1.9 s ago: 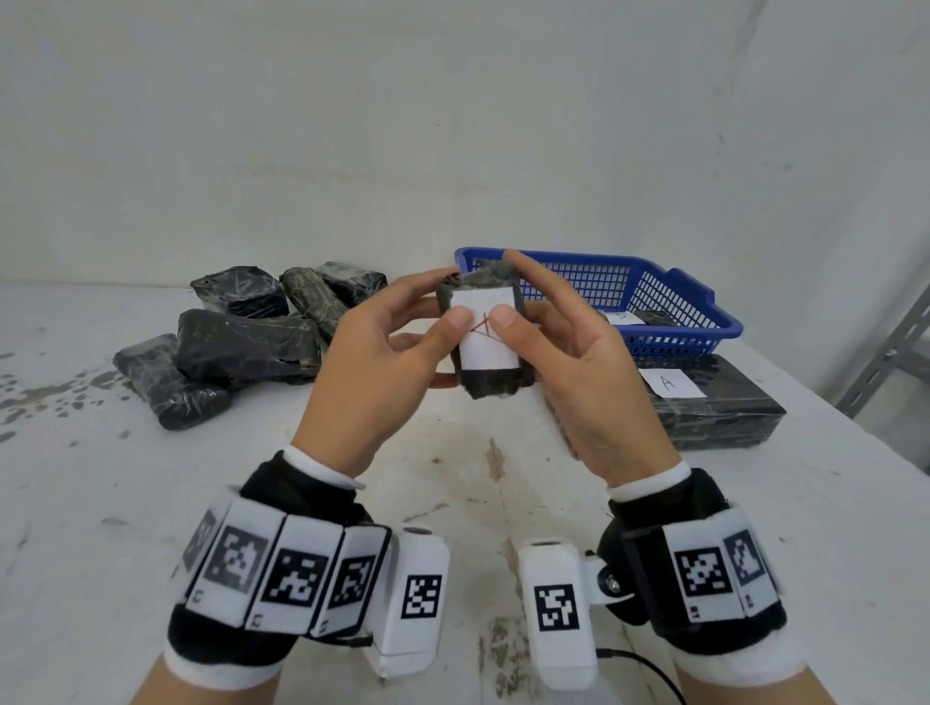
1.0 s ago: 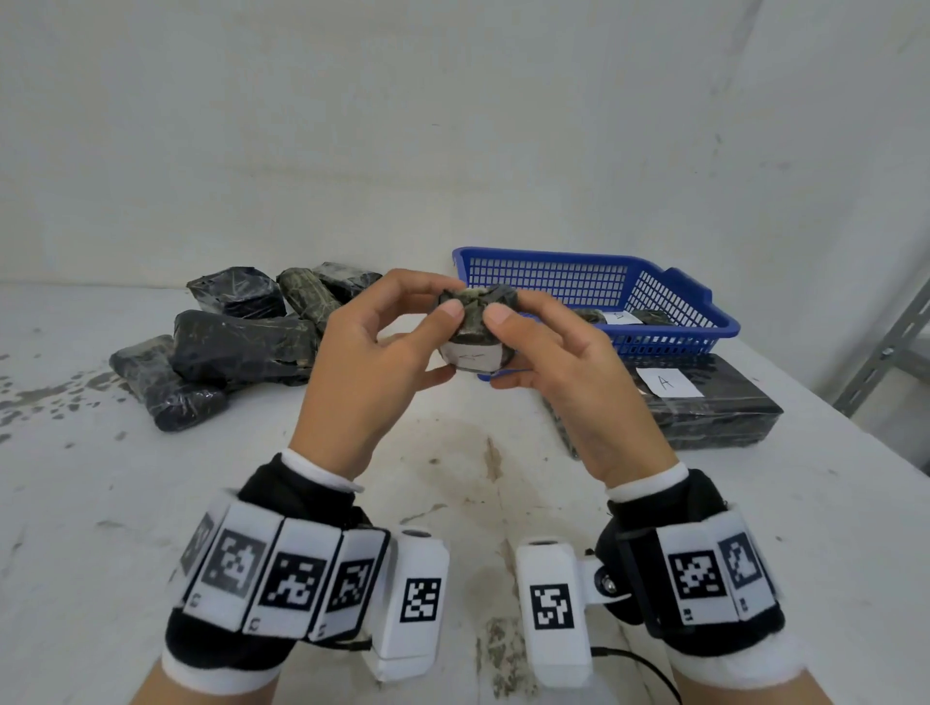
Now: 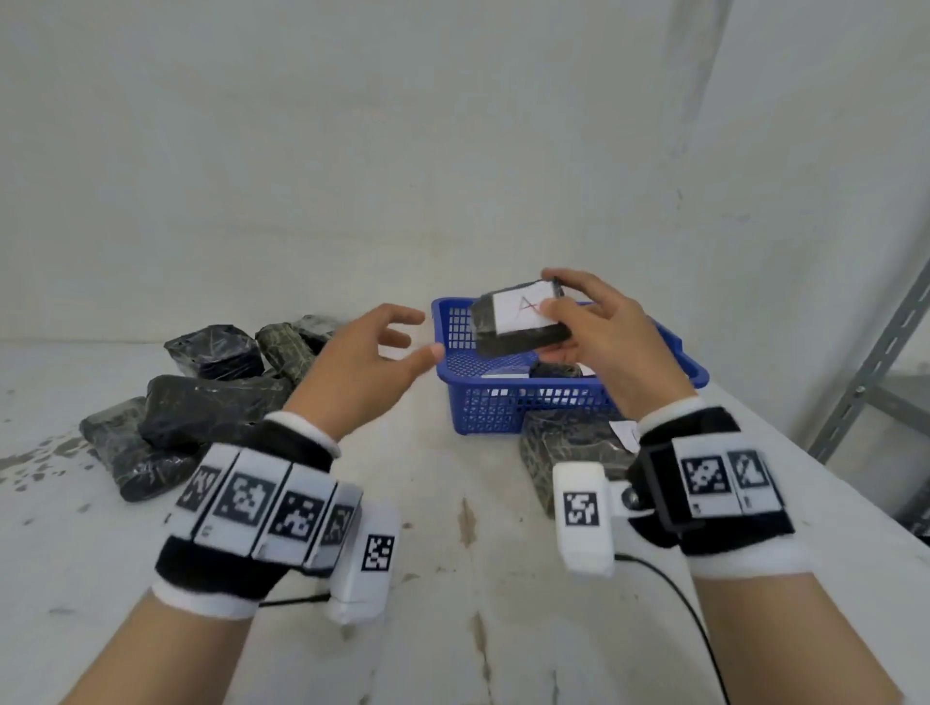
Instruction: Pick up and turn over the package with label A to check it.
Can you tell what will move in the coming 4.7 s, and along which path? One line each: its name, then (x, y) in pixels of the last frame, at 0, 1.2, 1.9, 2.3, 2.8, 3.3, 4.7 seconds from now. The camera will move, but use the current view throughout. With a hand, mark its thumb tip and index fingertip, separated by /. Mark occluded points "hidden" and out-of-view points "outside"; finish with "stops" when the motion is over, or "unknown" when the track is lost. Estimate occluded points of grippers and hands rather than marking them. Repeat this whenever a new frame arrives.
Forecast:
small black package with white A label: (520, 318) (479, 379) (482, 375) (490, 380) (486, 377) (497, 373) hidden
black wrapped package with yellow A label: (215, 410) (215, 410) (215, 410) (215, 410) (215, 410) (215, 410) (424, 390)
left hand: (445, 337)/(431, 307) (457, 362)/(456, 354) (458, 361)/(455, 355) (457, 360)/(455, 354) (456, 360)/(455, 353) (440, 360)/(432, 336) (390, 364)/(396, 355)
right hand: (541, 301)/(537, 268) (481, 377)/(493, 376) (499, 367)/(481, 353) (476, 382)/(492, 378) (476, 373)/(486, 368) (483, 340)/(490, 341) (488, 378)/(496, 307)

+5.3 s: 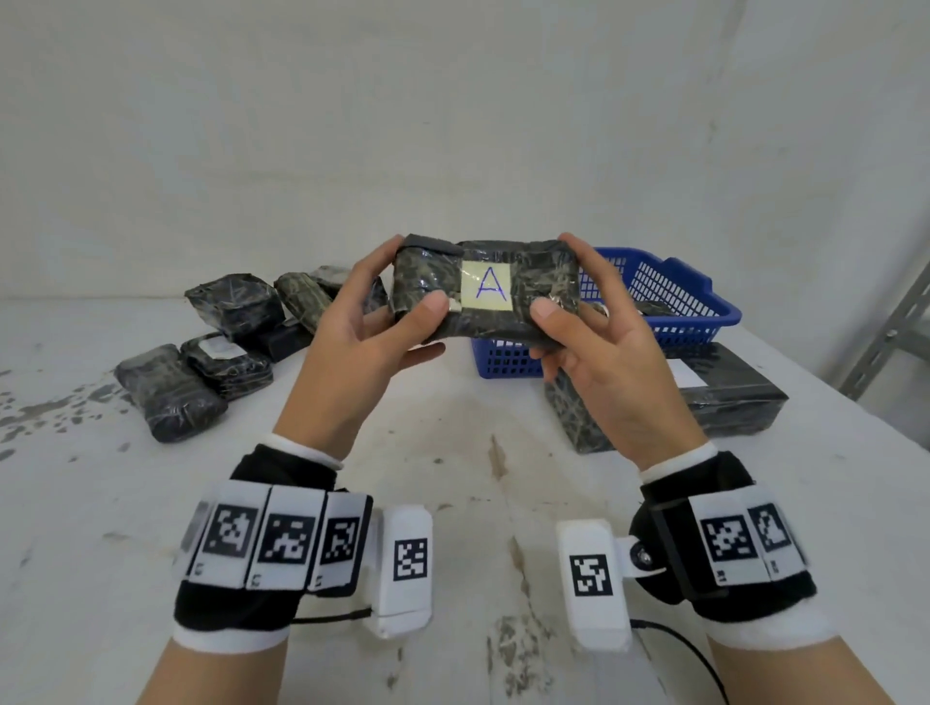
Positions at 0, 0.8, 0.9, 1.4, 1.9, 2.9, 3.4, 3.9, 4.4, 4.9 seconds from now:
black wrapped package with yellow A label: (485, 288) (490, 305) (488, 307) (484, 318) (485, 312) (489, 317) (479, 299) (484, 304) (489, 323) (485, 322)
left hand: (450, 298)/(412, 237) (475, 324)/(420, 247) (466, 320)/(415, 249) (443, 289)/(439, 290) (463, 311)/(430, 247) (474, 306)/(449, 280) (448, 335)/(420, 250) (447, 293)/(411, 256) (472, 321)/(437, 290) (452, 296)/(439, 299)
right hand: (538, 310)/(562, 238) (506, 325)/(553, 260) (512, 319)/(551, 257) (547, 291)/(550, 275) (539, 294)/(553, 250) (515, 316)/(528, 301) (521, 300)/(552, 232) (528, 310)/(561, 241) (507, 326)/(555, 272) (547, 293)/(559, 263)

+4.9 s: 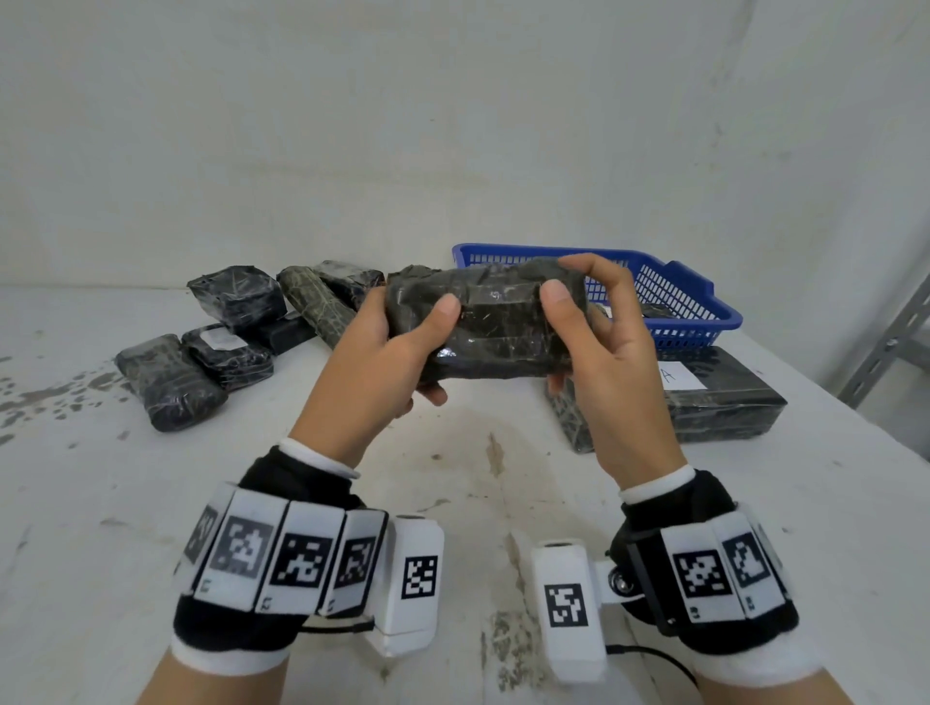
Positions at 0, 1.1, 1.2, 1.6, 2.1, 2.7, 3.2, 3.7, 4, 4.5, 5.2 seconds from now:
black wrapped package with yellow A label: (487, 318) (491, 329) (491, 330) (493, 325) (481, 301) (489, 322) (481, 323) (493, 319) (485, 295) (478, 308) (481, 314)
left hand: (455, 291)/(441, 294) (464, 297)/(443, 282) (469, 304)/(446, 285) (446, 275)/(449, 280) (441, 303)/(397, 245) (473, 316)/(429, 259) (434, 273)/(438, 279) (481, 306)/(444, 262) (449, 267)/(432, 239) (431, 281)/(435, 273) (471, 291)/(436, 279)
right hand: (549, 290)/(562, 261) (534, 300)/(529, 299) (523, 305)/(524, 301) (504, 326)/(533, 268) (531, 306)/(553, 248) (509, 321)/(546, 268) (556, 286)/(542, 265) (541, 287)/(570, 234) (566, 273)/(543, 247) (550, 292)/(527, 280) (515, 313)/(513, 292)

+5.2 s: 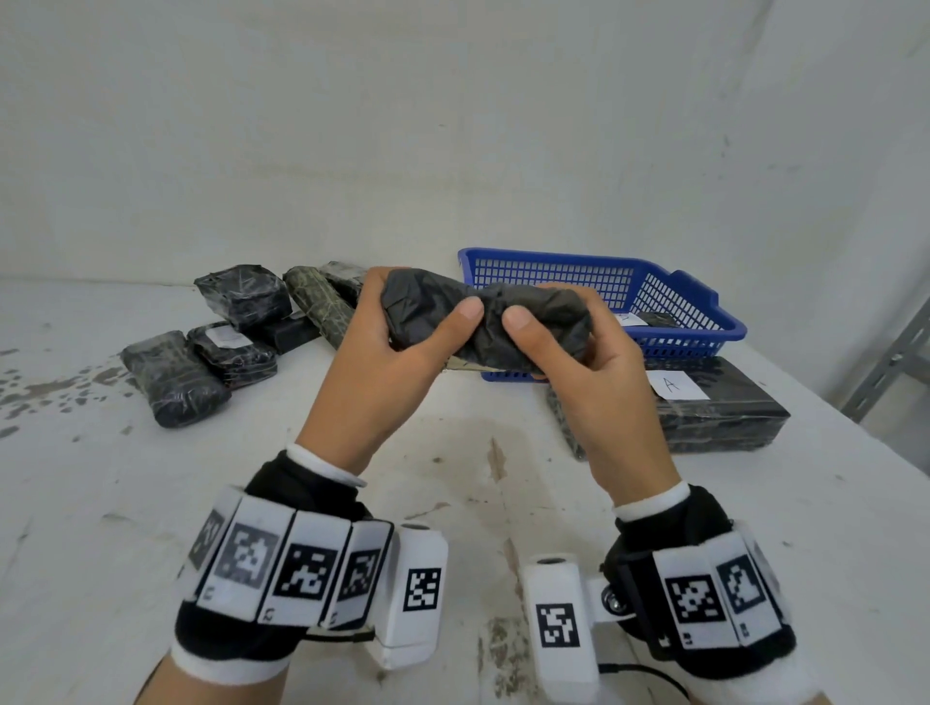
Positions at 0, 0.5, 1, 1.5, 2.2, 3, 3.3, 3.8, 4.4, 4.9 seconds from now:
black wrapped package with yellow A label: (487, 320) (477, 312) (487, 321) (491, 330) (479, 316) (496, 331) (486, 321) (475, 330) (484, 319) (477, 301)
left hand: (477, 296)/(442, 284) (454, 312)/(417, 254) (441, 301)/(437, 276) (488, 319)/(430, 265) (432, 283)/(437, 275) (444, 262)/(457, 300) (460, 306)/(426, 259) (431, 288)/(409, 270) (467, 303)/(425, 264) (493, 338)/(453, 257)
right hand: (520, 319)/(519, 298) (546, 296)/(558, 245) (548, 301)/(548, 268) (524, 317)/(550, 294) (553, 300)/(545, 274) (505, 324)/(535, 296) (538, 310)/(567, 248) (536, 302)/(537, 291) (520, 325)/(554, 251) (524, 302)/(532, 255)

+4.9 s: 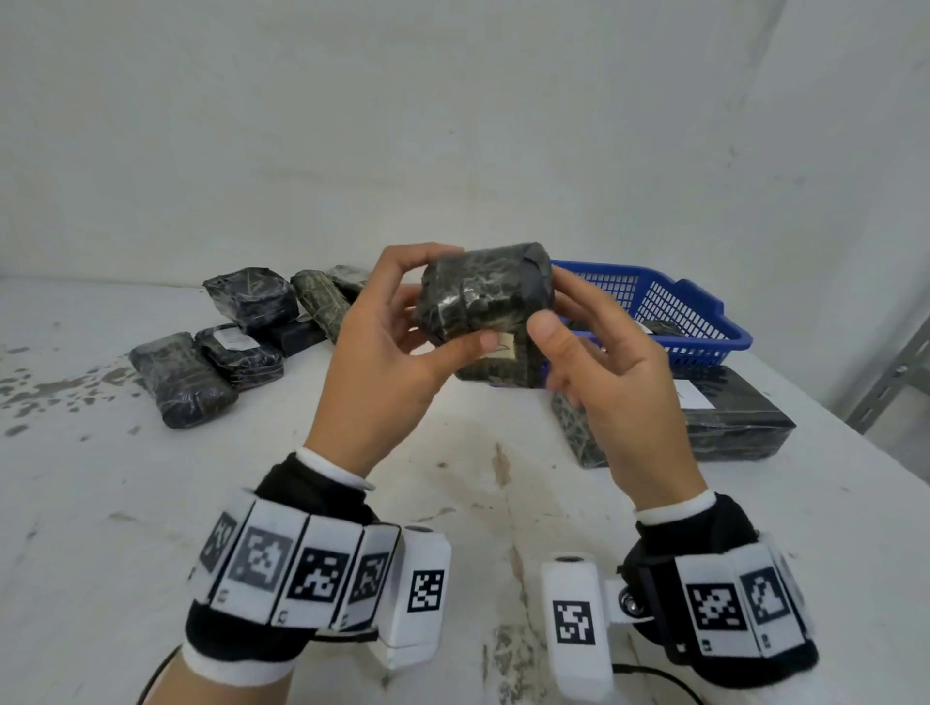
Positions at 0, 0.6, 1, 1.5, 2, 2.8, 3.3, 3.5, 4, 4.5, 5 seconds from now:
black wrapped package with yellow A label: (487, 308) (501, 323) (497, 319) (488, 319) (499, 342) (490, 336) (497, 325) (496, 330) (481, 315) (488, 329) (496, 343)
left hand: (502, 344)/(464, 264) (503, 312)/(498, 281) (492, 302)/(475, 301) (491, 328)/(449, 273) (506, 323)/(465, 276) (484, 302)/(463, 260) (493, 308)/(474, 291) (492, 307)/(471, 312) (481, 327)/(441, 276) (475, 326)/(454, 272) (488, 304)/(471, 281)
right hand: (534, 310)/(542, 263) (539, 326)/(532, 295) (523, 332)/(530, 318) (506, 348)/(541, 270) (520, 324)/(523, 288) (521, 319)/(533, 277) (522, 335)/(527, 290) (523, 341)/(526, 308) (504, 358)/(537, 288) (510, 346)/(550, 271) (517, 334)/(537, 274)

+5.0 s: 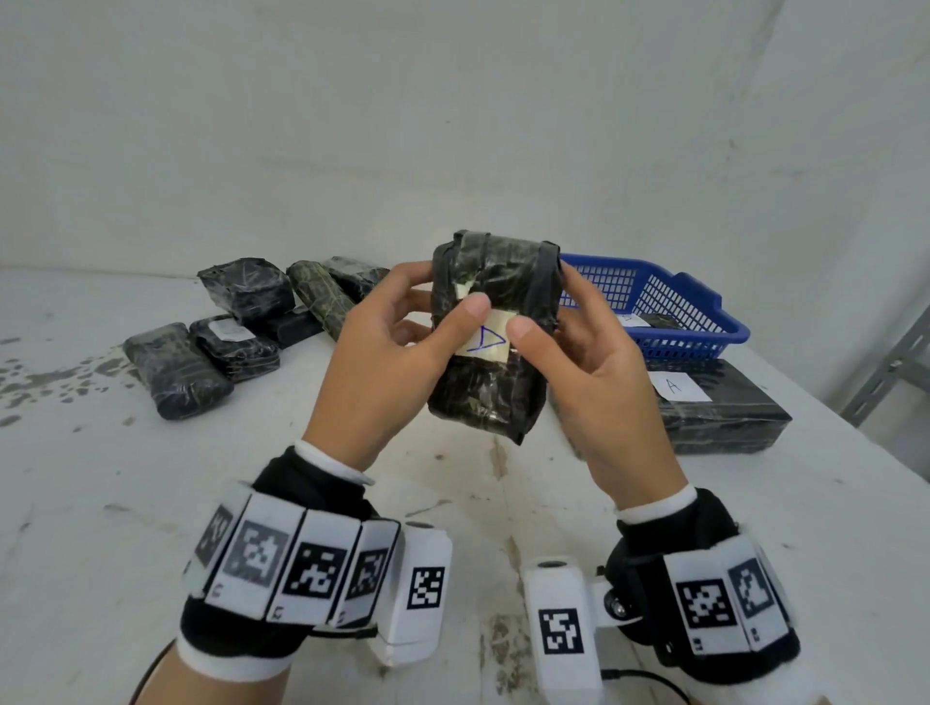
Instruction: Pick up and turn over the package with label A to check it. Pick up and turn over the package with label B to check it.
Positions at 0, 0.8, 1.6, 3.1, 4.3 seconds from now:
black wrapped package with yellow A label: (494, 334) (497, 317) (515, 324) (528, 227) (609, 309)
left hand: (487, 295)/(469, 271) (481, 294)/(479, 265) (501, 294)/(519, 276) (508, 184)/(443, 177) (485, 289)/(463, 275)
right hand: (516, 325)/(536, 265) (527, 315)/(526, 271) (532, 305)/(529, 287) (584, 231)/(592, 176) (636, 307)/(641, 295)

